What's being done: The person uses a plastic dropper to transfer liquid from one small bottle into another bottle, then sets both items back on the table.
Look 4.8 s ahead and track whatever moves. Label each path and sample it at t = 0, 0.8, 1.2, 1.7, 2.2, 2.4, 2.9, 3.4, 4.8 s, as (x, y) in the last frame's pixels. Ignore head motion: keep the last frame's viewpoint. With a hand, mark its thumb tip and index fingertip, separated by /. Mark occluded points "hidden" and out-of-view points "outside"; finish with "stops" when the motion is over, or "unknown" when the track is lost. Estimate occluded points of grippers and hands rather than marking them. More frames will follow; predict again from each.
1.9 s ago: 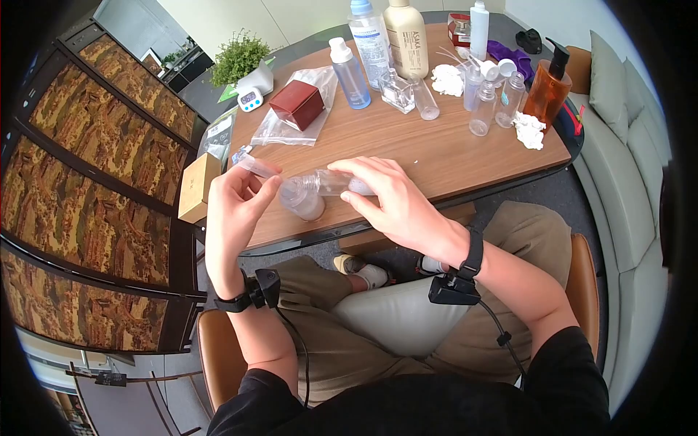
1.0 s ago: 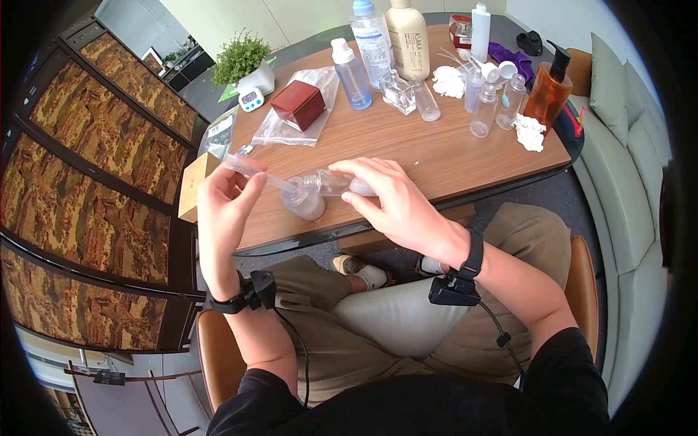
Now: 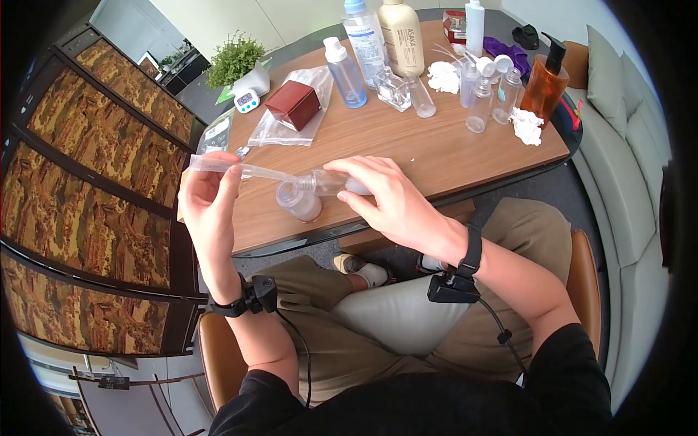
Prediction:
translucent plastic dropper: (246, 170) (242, 175) (264, 175) (263, 176) (262, 175) (263, 175) (261, 176) (262, 176) (223, 175)
left hand: (234, 168)/(233, 160) (233, 171)/(233, 164) (273, 181)/(272, 176) (273, 181)/(272, 177) (273, 180)/(272, 176) (272, 180)/(272, 176) (270, 182)/(270, 176) (270, 181)/(270, 176) (213, 169)/(213, 160)

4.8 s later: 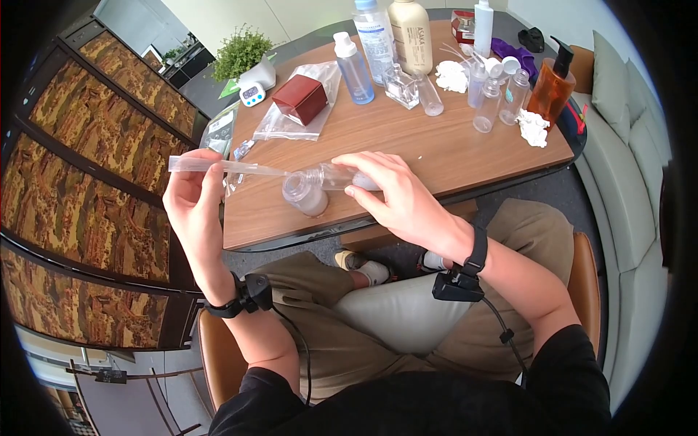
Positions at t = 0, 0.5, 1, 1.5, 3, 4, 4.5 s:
translucent plastic dropper: (229, 167) (255, 162) (242, 164) (235, 168) (269, 173) stops
left hand: (219, 160)/(219, 151) (246, 160)/(244, 150) (232, 160)/(232, 152) (220, 161)/(220, 153) (276, 179)/(274, 174) stops

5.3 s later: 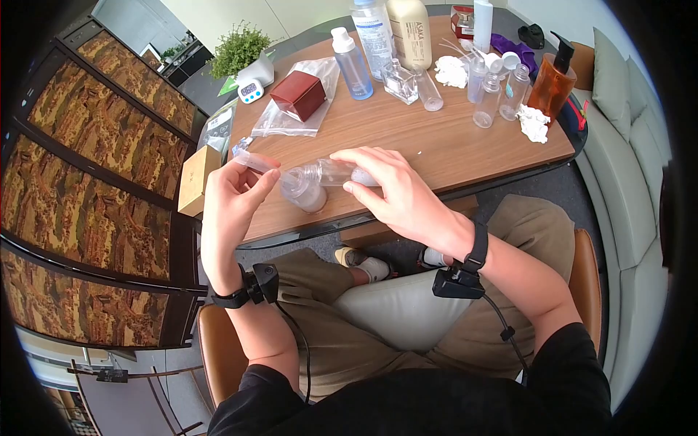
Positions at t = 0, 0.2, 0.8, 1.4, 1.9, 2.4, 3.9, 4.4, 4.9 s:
translucent plastic dropper: (266, 168) (266, 168) (266, 168) (267, 167) (233, 163) (251, 159) (266, 170) stops
left hand: (276, 173)/(273, 168) (276, 173)/(273, 168) (275, 172)/(274, 168) (275, 172)/(274, 167) (221, 156)/(223, 149) (243, 156)/(242, 149) (275, 174)/(275, 170) stops

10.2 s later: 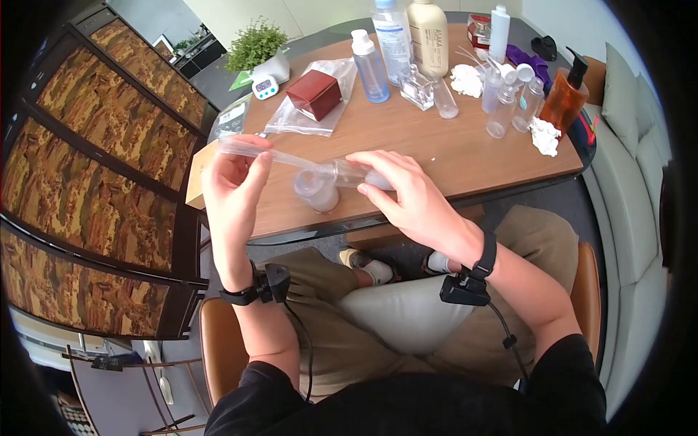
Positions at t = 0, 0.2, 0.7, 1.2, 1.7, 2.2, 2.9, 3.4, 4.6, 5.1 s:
translucent plastic dropper: (275, 156) (273, 156) (275, 155) (247, 158) (276, 161) (285, 166) stops
left hand: (267, 155)/(266, 146) (267, 154)/(266, 145) (271, 154)/(268, 150) (243, 153)/(240, 147) (283, 169)/(281, 167) (291, 175)/(290, 170) stops

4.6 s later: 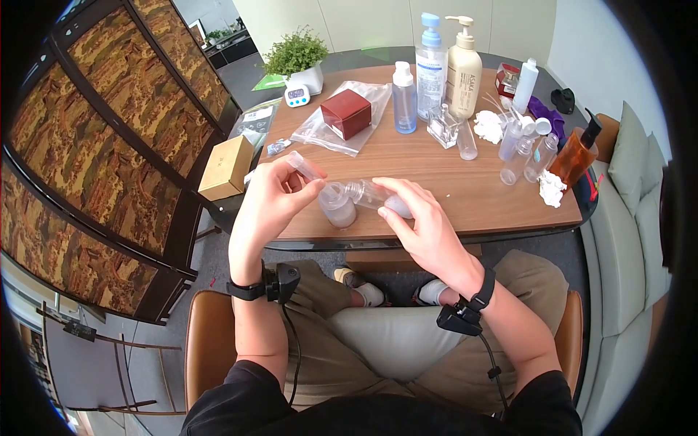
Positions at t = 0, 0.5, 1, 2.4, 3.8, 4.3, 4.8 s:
translucent plastic dropper: (314, 177) (315, 176) (315, 177) (315, 176) (280, 164) (297, 161) (294, 160)
left hand: (321, 184)/(318, 180) (322, 184)/(319, 178) (322, 184)/(319, 178) (323, 184)/(319, 179) (273, 162)/(275, 156) (291, 159)/(291, 151) (288, 159)/(289, 151)

